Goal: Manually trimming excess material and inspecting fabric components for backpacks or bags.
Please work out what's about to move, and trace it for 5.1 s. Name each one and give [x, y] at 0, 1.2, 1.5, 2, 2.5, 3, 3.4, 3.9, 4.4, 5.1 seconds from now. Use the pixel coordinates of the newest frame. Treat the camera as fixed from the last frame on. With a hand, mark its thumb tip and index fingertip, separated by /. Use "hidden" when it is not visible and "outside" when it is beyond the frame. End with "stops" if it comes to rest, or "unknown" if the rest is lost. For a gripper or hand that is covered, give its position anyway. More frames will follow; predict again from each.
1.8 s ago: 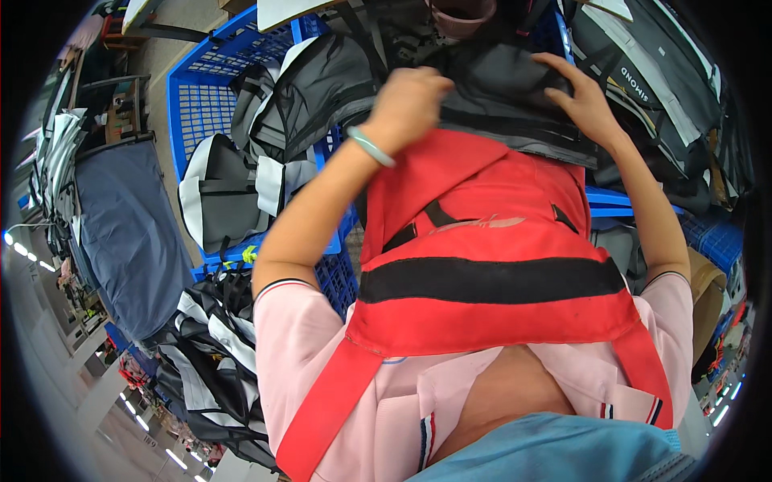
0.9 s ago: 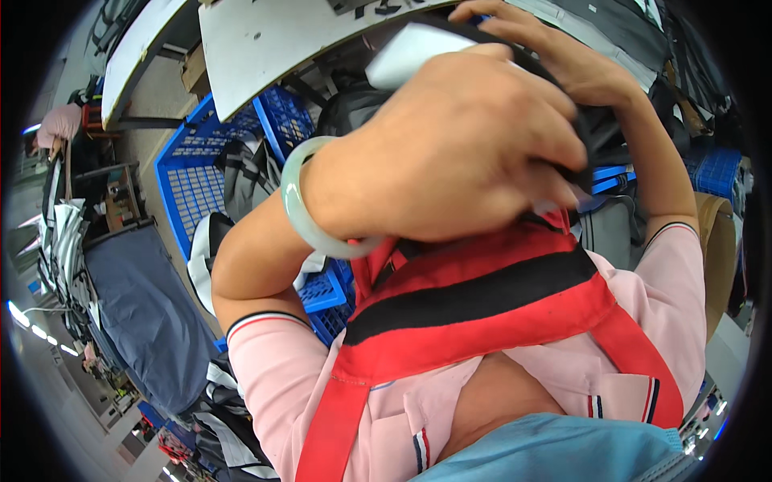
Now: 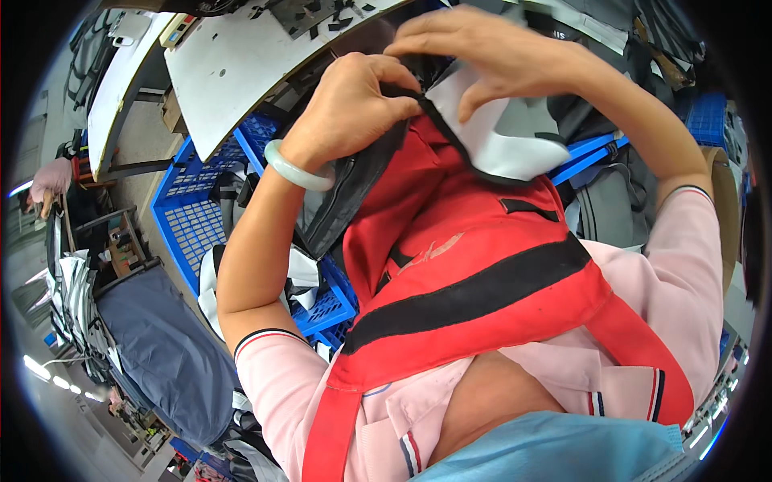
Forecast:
black-handled scissors: hidden hidden hidden hidden outside outside [360, 32] [350, 57] outside hidden
grey, black and white bag panel: [513, 130] [444, 67] [439, 65] [434, 58] [573, 130] hidden hidden hidden hidden hidden
grey, black and white bag panel: [344, 187] [291, 109] [291, 101] [293, 93] [304, 108] [322, 105] [313, 113] [314, 104] [291, 74] [330, 129]
left hand: [402, 104]/[398, 92] [284, 0]/outside outside outside [263, 25]/[271, 21] [290, 35]/[294, 29] [275, 42]/[278, 36] [285, 27]/[286, 22] outside [469, 91]/[476, 84]
right hand: [459, 108]/[410, 74] outside outside outside [530, 79]/[529, 75] outside [362, 56]/[363, 40] [348, 80]/[357, 58] outside [369, 52]/[353, 45]

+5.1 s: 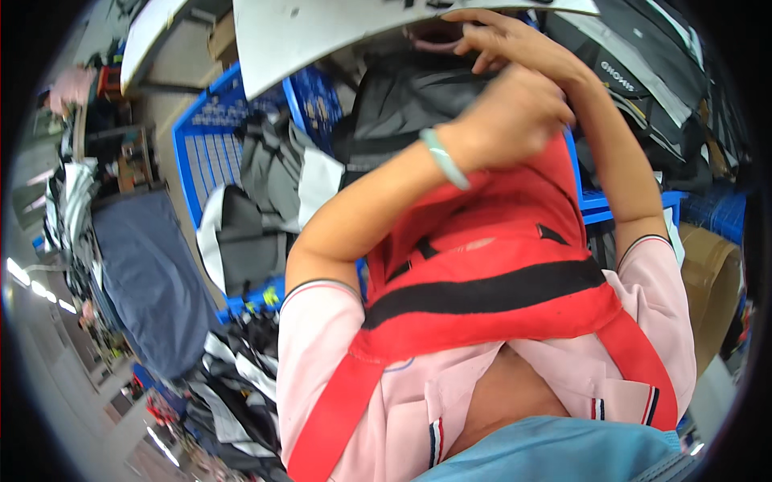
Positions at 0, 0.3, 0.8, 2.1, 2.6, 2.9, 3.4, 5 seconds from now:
grey, black and white bag panel: [410, 108] [478, 152] [446, 132] [526, 56] [497, 27] [487, 26] [571, 97] hidden
grey, black and white bag panel: [280, 169] [280, 169] [278, 178] [358, 118] [345, 85] [346, 74] [350, 91] [596, 255]
left hand: [553, 124]/[561, 120] [455, 159]/[458, 138] [336, 146]/[343, 131] outside outside outside [355, 7]/[351, 17] [511, 136]/[515, 121]
right hand: [471, 47]/[452, 32] [493, 156]/[478, 144] [516, 154]/[495, 136] outside outside outside [585, 70]/[586, 72] unknown

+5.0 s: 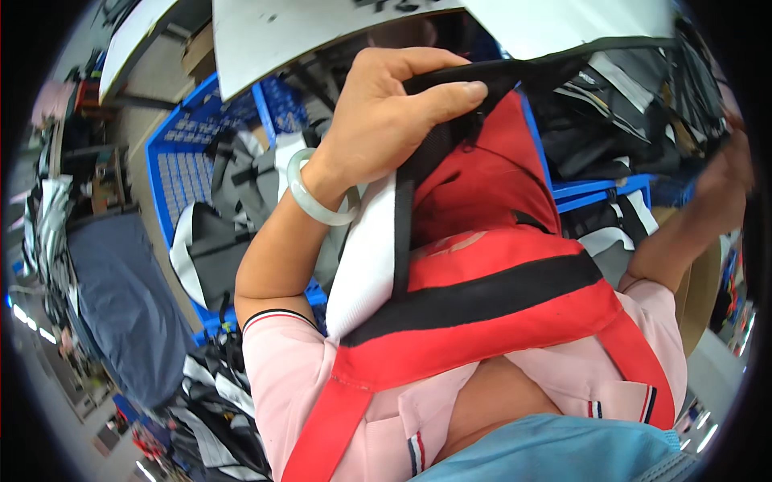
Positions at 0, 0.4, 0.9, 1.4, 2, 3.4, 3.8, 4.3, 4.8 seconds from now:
grey, black and white bag panel: [567, 36] [529, 76] [477, 33] [471, 24] [485, 39] hidden hidden hidden hidden
grey, black and white bag panel: [372, 247] [350, 166] [308, 108] [310, 91] [294, 86] [211, 204] [353, 143] [368, 128] [578, 122]
grey, black and white bag panel: hidden hidden hidden hidden hidden hidden [223, 227] [242, 197] [242, 214]
left hand: [478, 95]/[479, 88] [422, 53]/[429, 40] outside outside outside [70, 138]/[78, 113] [280, 44]/[266, 15] [294, 170]/[280, 156] [396, 121]/[410, 106]

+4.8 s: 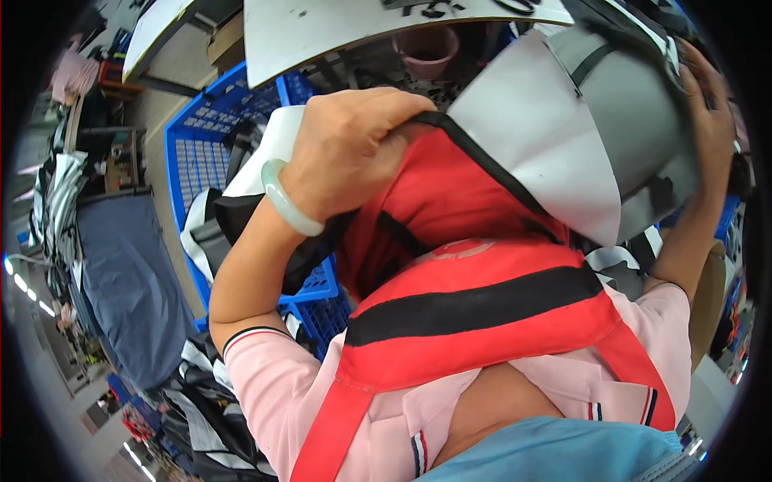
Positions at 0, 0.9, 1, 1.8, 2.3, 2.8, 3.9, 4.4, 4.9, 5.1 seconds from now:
black-handled scissors: [511, 5] [511, 5] [511, 5] [511, 5] [511, 5] outside outside outside outside outside
grey, black and white bag panel: [591, 133] [492, 47] [482, 43] [512, 56] [615, 272] hidden hidden hidden hidden hidden
grey, black and white bag panel: [259, 193] [365, 70] [360, 63] [353, 66] [391, 79] [378, 98] [362, 49] [371, 35] [404, 180] [473, 154]
left hand: [413, 121]/[427, 107] outside outside outside [414, 6]/[420, 9] [395, 9]/[395, 11] outside outside [499, 72]/[499, 52] [326, 108]/[328, 100]
right hand: [667, 76]/[658, 48] outside outside [495, 2]/[490, 1] [598, 225]/[594, 220] [491, 7]/outside outside outside [476, 111]/[461, 104] [536, 108]/[518, 107]

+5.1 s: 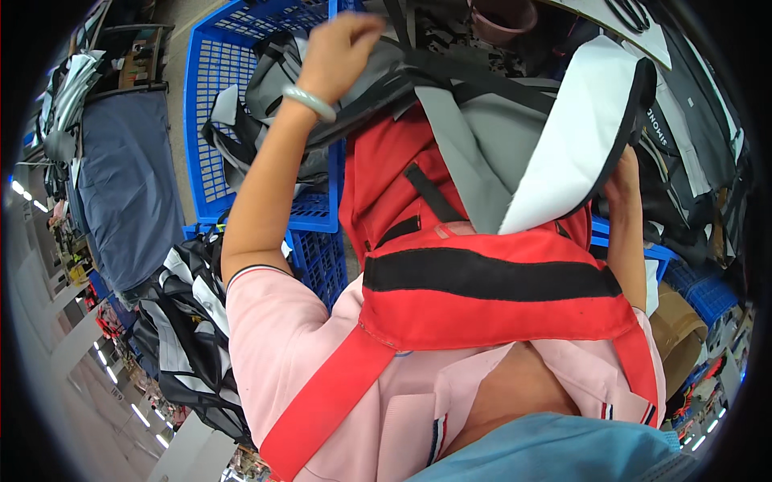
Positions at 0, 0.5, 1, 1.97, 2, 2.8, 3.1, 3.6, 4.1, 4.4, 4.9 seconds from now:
grey, black and white bag panel: [531, 145] [541, 146] [609, 136] [620, 116] [617, 114] [592, 97] [586, 85] [629, 297] hidden hidden hidden
grey, black and white bag panel: [356, 90] [346, 86] [358, 97] [475, 24] [474, 22] outside outside [490, 81] [484, 118] [487, 117] [552, 82]
left hand: [390, 38]/[395, 32] [437, 109]/[448, 96] [447, 70]/[442, 59] outside outside outside outside [577, 55]/[580, 53] [528, 150]/[546, 137] [364, 107]/[360, 84] [397, 90]/[397, 76]
right hand: [605, 126]/[586, 115] [630, 124]/[611, 108] [650, 159]/[658, 121] outside outside outside unknown

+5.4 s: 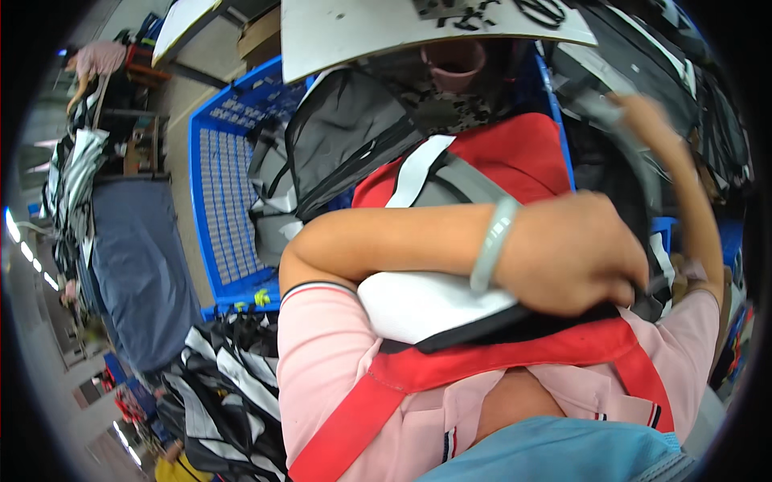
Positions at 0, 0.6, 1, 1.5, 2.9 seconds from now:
grey, black and white bag panel: [615, 169] [562, 130] [544, 72] [520, 47] [606, 303]
grey, black and white bag panel: [434, 295] [515, 72] [433, 55] [389, 61] [514, 148]
left hand: [608, 286]/[619, 279] [499, 28]/[510, 32] [462, 9]/[468, 10] outside [506, 56]/[508, 60]
right hand: [628, 122]/[615, 108] [524, 78]/[499, 29] [498, 14]/[492, 20] outside [576, 298]/[578, 291]

